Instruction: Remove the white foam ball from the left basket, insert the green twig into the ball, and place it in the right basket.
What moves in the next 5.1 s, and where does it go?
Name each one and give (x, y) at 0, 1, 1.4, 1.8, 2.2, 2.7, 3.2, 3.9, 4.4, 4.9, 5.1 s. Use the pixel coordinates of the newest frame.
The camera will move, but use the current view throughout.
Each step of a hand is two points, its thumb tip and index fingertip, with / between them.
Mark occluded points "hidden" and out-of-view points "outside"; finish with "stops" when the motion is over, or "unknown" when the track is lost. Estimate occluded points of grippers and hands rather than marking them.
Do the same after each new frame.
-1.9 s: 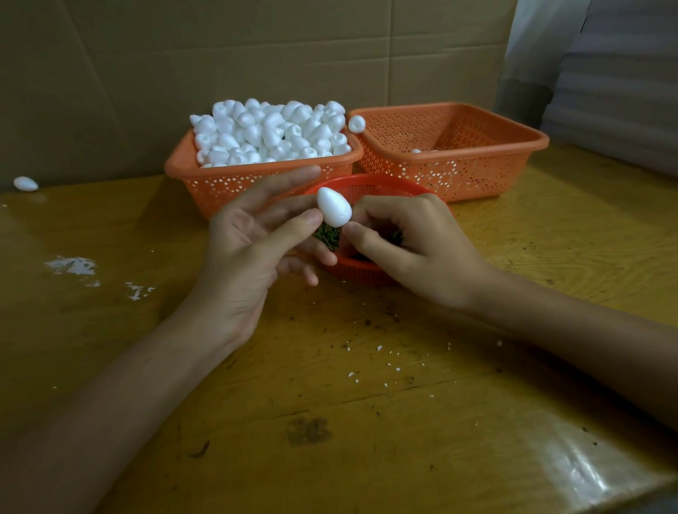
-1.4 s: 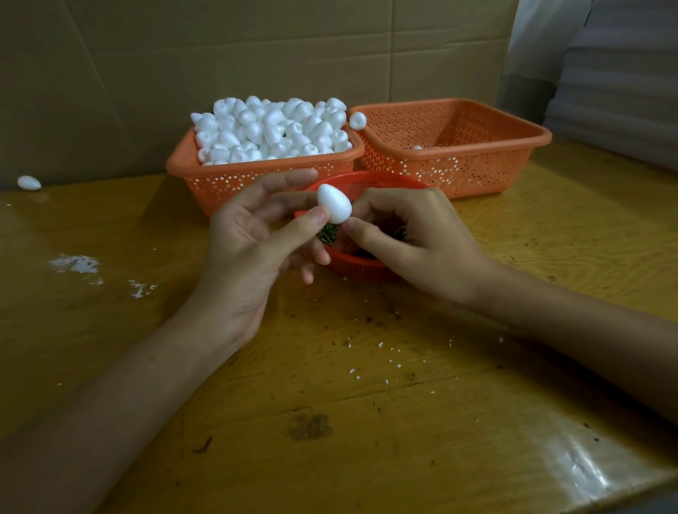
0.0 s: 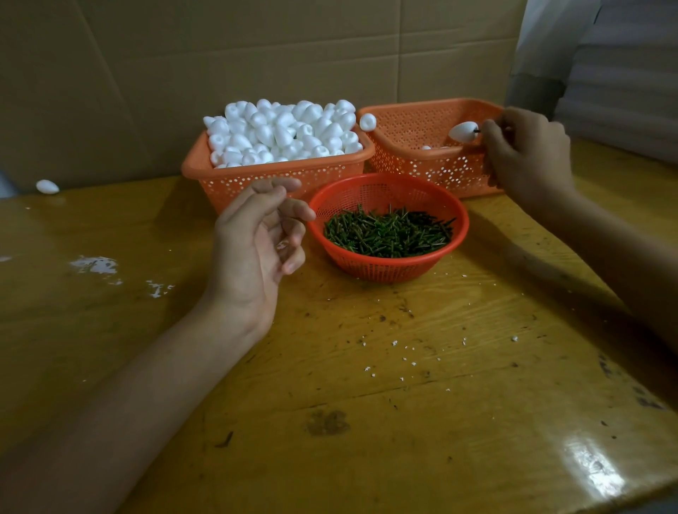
white foam ball: hidden hidden hidden hidden hidden hidden hidden hidden (230, 128) (361, 203) (371, 210)
left hand: (282, 195)/(298, 191) (286, 198)/(303, 193) (296, 204)/(308, 197) (305, 209)/(316, 200) (306, 211)/(316, 202) (293, 187)/(296, 180) (247, 153)/(256, 163) (277, 143)/(260, 182) (247, 135)/(252, 120) (363, 223)/(356, 184) (372, 231)/(365, 190)
right hand: (489, 118)/(485, 138) (490, 108)/(486, 128) (387, 222)/(375, 227) (390, 236)/(379, 233) (403, 199)/(398, 216) (389, 206)/(399, 228) (386, 210)/(392, 223) (385, 219)/(399, 227) (384, 221)/(396, 229) stops

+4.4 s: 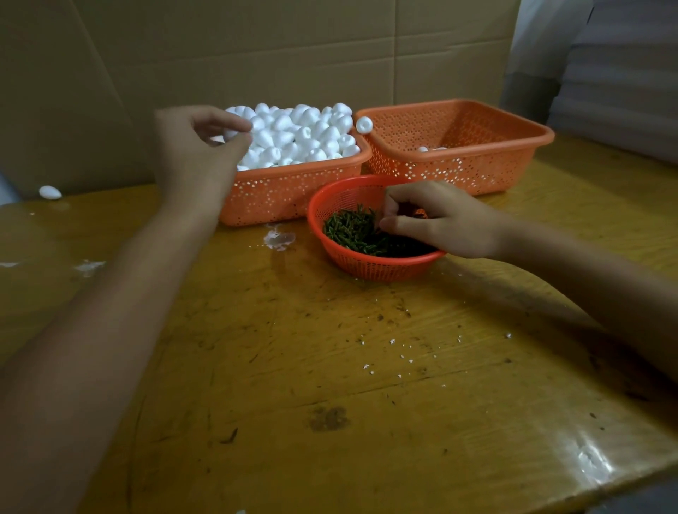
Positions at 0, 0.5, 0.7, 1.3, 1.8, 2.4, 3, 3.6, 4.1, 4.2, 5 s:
white foam ball: (230, 135) (358, 207) (368, 213) (360, 219) (367, 235) (377, 250) (384, 245) (371, 228) (356, 220) (355, 221) (352, 232)
left hand: (247, 141)/(251, 126) (360, 226)/(353, 188) (369, 233)/(362, 194) (358, 241)/(358, 199) (369, 260)/(366, 232) (378, 273)/(386, 247) (394, 269)/(396, 227) (371, 237)/(377, 210) (347, 228)/(361, 202) (344, 227)/(361, 199) (340, 243)/(361, 220)
right hand: (382, 222)/(394, 230) (383, 225)/(397, 232) (384, 226)/(398, 233) (383, 226)/(393, 231) (386, 228)/(397, 232) (386, 227)/(394, 234) (384, 227)/(396, 234) (383, 216)/(401, 235) (387, 207)/(403, 220) (384, 206)/(402, 219) (378, 212)/(383, 208)

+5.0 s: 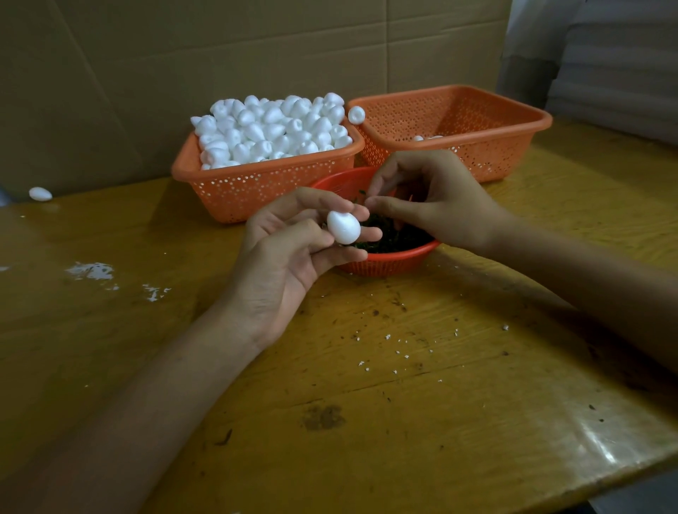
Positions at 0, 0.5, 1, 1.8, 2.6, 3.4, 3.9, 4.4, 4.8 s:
white foam ball: (343, 227) (321, 196) (322, 195) (328, 197) (336, 203) (341, 202) (345, 207) (338, 212) (338, 213)
short green twig: (363, 195) (363, 191) (365, 171) (354, 194) (357, 201) hidden hidden hidden hidden
left hand: (332, 238)/(352, 214) (314, 198)/(316, 178) (315, 198)/(311, 185) (324, 204)/(315, 189) (332, 210)/(324, 191) (336, 208)/(327, 189) (339, 213)/(335, 187) (325, 217)/(330, 200) (324, 221)/(334, 199)
right hand: (371, 205)/(376, 200) (375, 195)/(384, 187) (378, 170)/(388, 172) (364, 196)/(370, 193) (361, 205)/(371, 202) (354, 229)/(362, 222) (353, 231)/(358, 223) (351, 232)/(359, 223) (354, 228)/(362, 219)

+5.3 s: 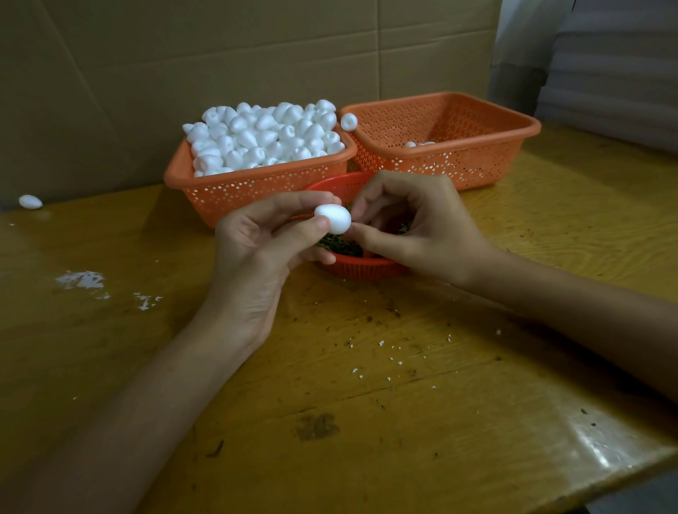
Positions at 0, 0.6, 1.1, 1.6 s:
white foam ball: (333, 218) (328, 215) (331, 202) (454, 121)
left hand: (322, 223)/(327, 204) (317, 221)/(329, 199) (317, 203)/(317, 184) (351, 256)/(353, 255)
right hand: (350, 231)/(358, 221) (347, 229)/(353, 219) (355, 219)/(368, 216) (455, 120)/(469, 123)

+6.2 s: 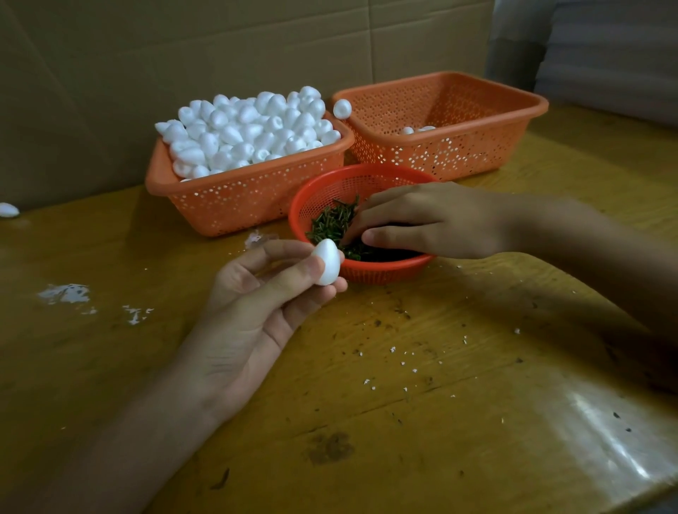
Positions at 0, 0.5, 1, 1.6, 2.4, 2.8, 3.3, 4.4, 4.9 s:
white foam ball: hidden hidden (330, 275) (345, 294) (351, 297) (346, 303) (344, 286) (345, 289) (322, 263)
round red colander of green twigs: (374, 220) (374, 220) (374, 220) (374, 220) (356, 214) stops
right hand: (366, 235)/(351, 239) (368, 237)/(350, 242) (367, 236)/(349, 239) (369, 238)/(354, 245) (360, 239)/(361, 230) (359, 242)/(341, 209) (359, 235)/(343, 216) (361, 234)/(340, 196) (356, 235)/(339, 210)

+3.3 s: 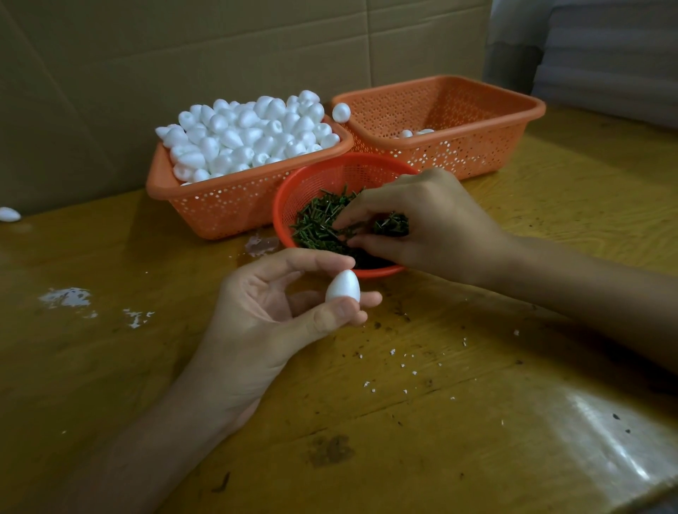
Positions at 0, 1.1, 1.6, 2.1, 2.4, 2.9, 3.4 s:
white foam ball: (343, 288) (344, 291) (322, 265) (312, 262) (308, 258) (305, 256) (291, 242)
short green twig: hidden hidden hidden (364, 215) (372, 211) (368, 203) (333, 218)
left hand: (362, 299)/(356, 258) (364, 316)/(351, 242) (335, 288)/(320, 242) (314, 272)/(310, 243) (305, 267)/(300, 238) (320, 277)/(307, 238) (293, 254)/(281, 227)
right hand: (359, 238)/(342, 219) (360, 236)/(339, 200) (356, 238)/(338, 213) (379, 222)/(373, 207) (381, 216)/(347, 170) (378, 201)/(368, 191) (351, 229)/(345, 212)

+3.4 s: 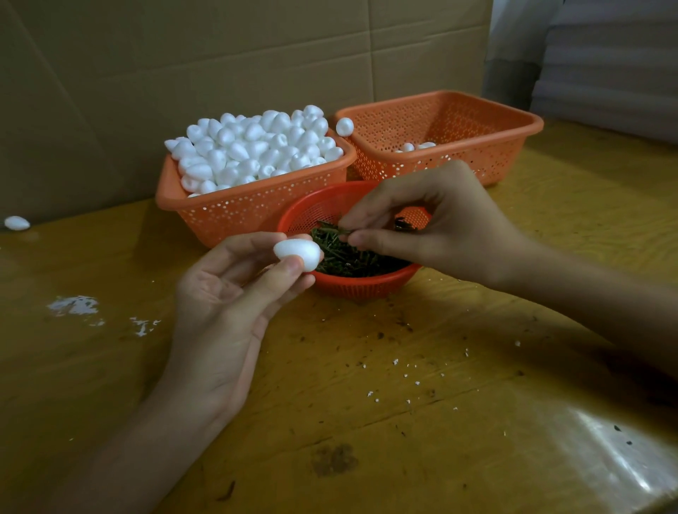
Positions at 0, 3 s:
white foam ball: (298, 253) (317, 260)
left hand: (300, 265)/(288, 239) (307, 268)/(304, 233)
right hand: (355, 241)/(349, 224) (342, 269)/(349, 253)

